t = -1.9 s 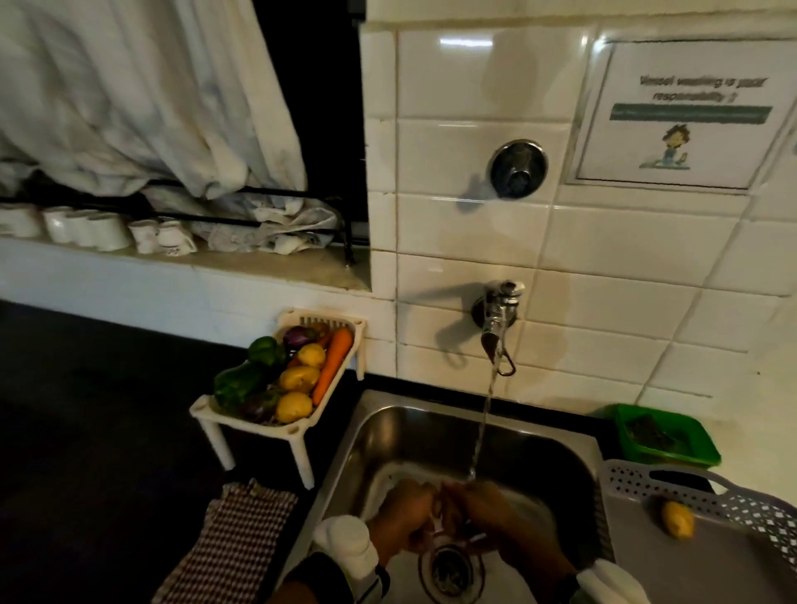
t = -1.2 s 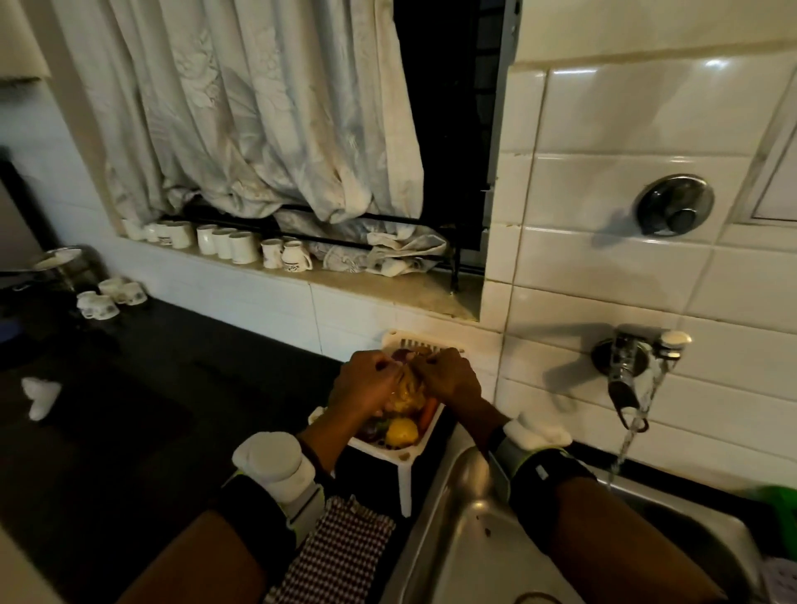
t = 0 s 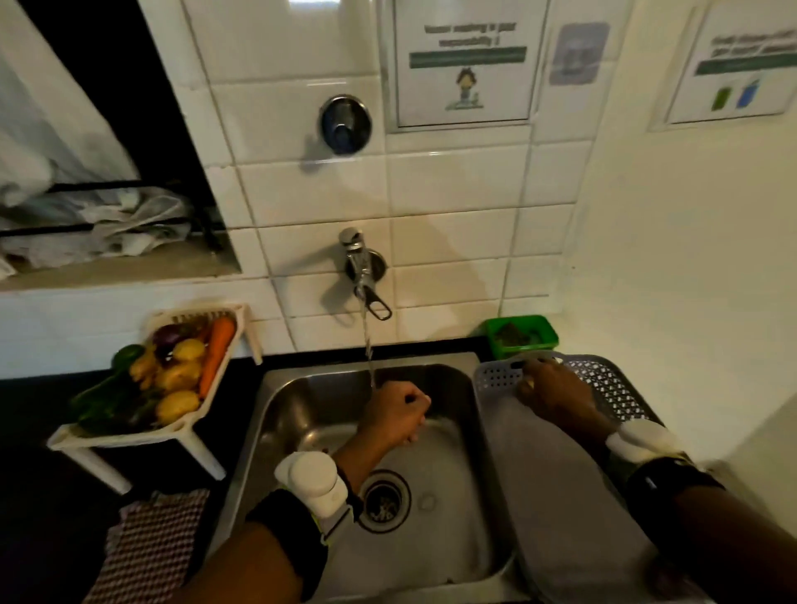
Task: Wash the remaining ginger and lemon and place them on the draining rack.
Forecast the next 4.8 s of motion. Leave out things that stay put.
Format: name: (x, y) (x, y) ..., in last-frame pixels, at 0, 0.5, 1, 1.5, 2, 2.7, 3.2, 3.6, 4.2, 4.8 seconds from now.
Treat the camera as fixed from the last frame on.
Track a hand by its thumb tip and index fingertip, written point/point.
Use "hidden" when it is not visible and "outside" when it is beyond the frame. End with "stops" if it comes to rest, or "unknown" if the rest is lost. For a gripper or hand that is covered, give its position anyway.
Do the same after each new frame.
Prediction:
small yellow lemon: (528, 385) (453, 363) (380, 341) hidden hidden hidden (373, 344) (367, 460) (190, 328) hidden
left hand: (430, 397)/(434, 405) (439, 402)/(442, 409) (353, 340)/(366, 363) (354, 314)/(363, 328) (363, 316)/(376, 343) (355, 317)/(367, 341) (358, 324)/(359, 341) (363, 448)/(368, 461) (183, 366)/(189, 373) (118, 320)/(129, 328)
right hand: (522, 384)/(528, 381) (533, 377)/(538, 389) (384, 329)/(379, 343) (367, 305)/(368, 325) (359, 312)/(379, 331) (359, 304)/(370, 327) (362, 333)/(361, 349) (362, 454)/(369, 465) (185, 327)/(201, 327) (159, 322)/(171, 310)

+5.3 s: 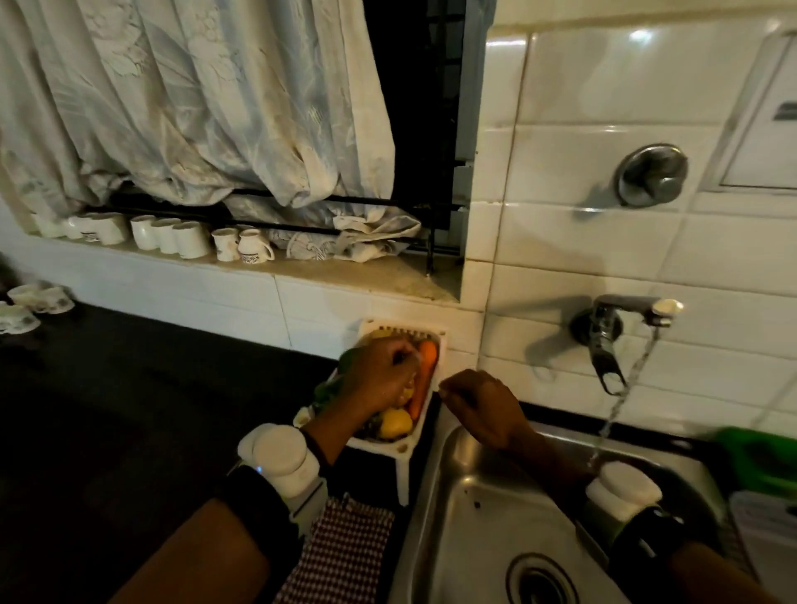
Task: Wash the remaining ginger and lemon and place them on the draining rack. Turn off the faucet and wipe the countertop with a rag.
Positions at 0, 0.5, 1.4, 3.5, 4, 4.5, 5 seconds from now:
white plastic draining rack with vegetables: (380, 396) (380, 396) (380, 396) (341, 409) (288, 398) (304, 385) (341, 402)
red and white checkered rag: (339, 554) (339, 554) (339, 554) (367, 587) outside (403, 412) (492, 416)
left hand: (419, 355)/(420, 368) (533, 437)/(535, 450) (515, 538)/(515, 553) (266, 426)/(305, 403) (203, 429)/(251, 402) (224, 419)/(266, 390) (270, 424)/(310, 398)
right hand: (444, 396)/(441, 395) (642, 426)/(642, 405) (556, 479)/(548, 472) outside/(299, 591) outside (381, 433)/(375, 399) (477, 428)/(466, 402)

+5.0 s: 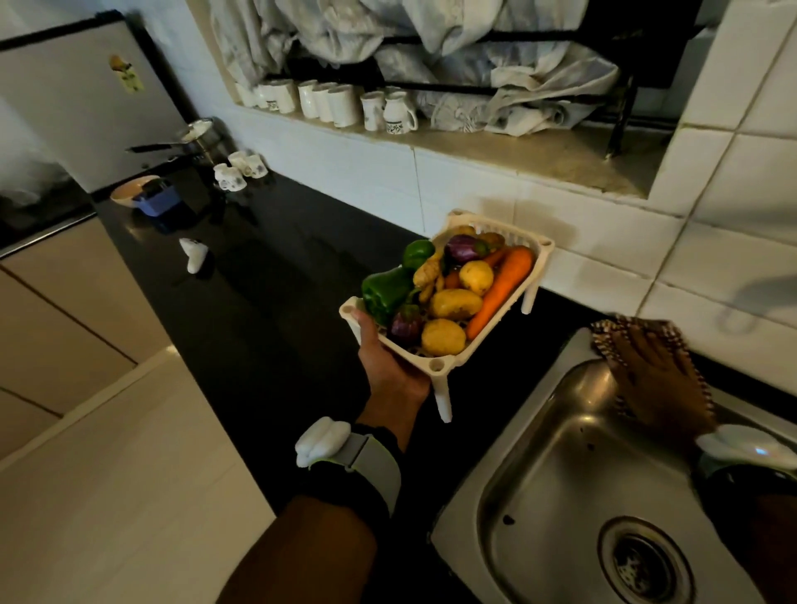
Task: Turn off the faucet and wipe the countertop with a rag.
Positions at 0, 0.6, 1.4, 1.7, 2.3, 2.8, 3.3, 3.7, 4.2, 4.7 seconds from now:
red and white checkered rag: (648, 361) (650, 367) outside outside (751, 406) (471, 545) (379, 527) outside outside outside
left hand: (370, 297)/(418, 283) (369, 379)/(398, 384) (639, 438)/(646, 464) (680, 480)/(692, 511) (599, 435)/(614, 463) (447, 404)/(457, 436) (443, 434)/(452, 465) (606, 588)/outside outside outside
right hand: (619, 369)/(614, 335) (608, 371)/(613, 333) (767, 444)/(787, 393) outside (692, 411)/(698, 368) (486, 532)/(482, 461) (318, 542)/(347, 495) outside outside outside

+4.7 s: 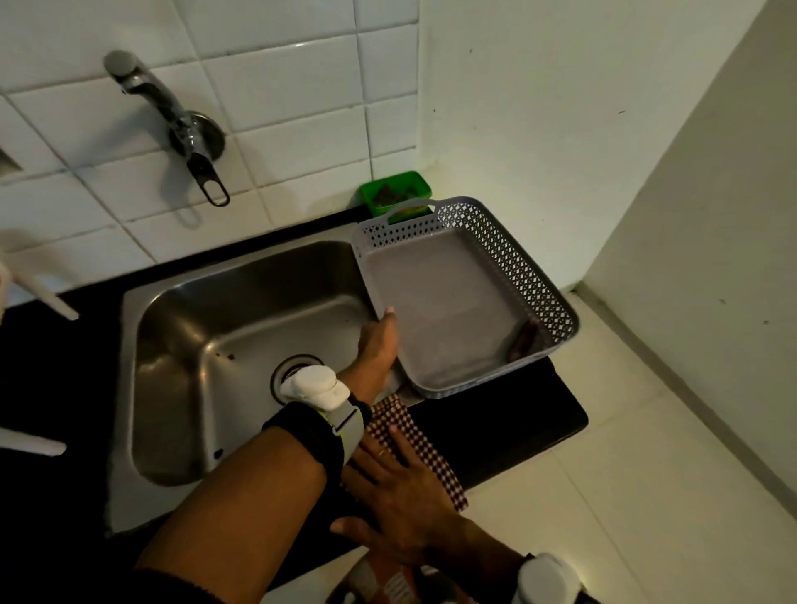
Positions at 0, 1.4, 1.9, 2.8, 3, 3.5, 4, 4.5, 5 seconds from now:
red and white checkered rag: (405, 448) (421, 255) (496, 322) (445, 441) (441, 438) (388, 441) (294, 431) (6, 485) (7, 560)
gray perforated plastic tray: (458, 295) (292, 319) (339, 313) (462, 297) (463, 294) (463, 285) (452, 282) hidden hidden
left hand: (390, 305)/(391, 320) (205, 339)/(228, 353) (250, 325)/(266, 333) (391, 299)/(396, 321) (391, 297)/(387, 319) (374, 288)/(381, 307) (155, 397)/(189, 400) outside outside
right hand: (338, 513)/(340, 457) (392, 272)/(387, 249) (454, 331)/(460, 297) (387, 506)/(394, 432) (385, 508)/(387, 435) (315, 513)/(300, 445) (238, 431)/(234, 407) outside outside

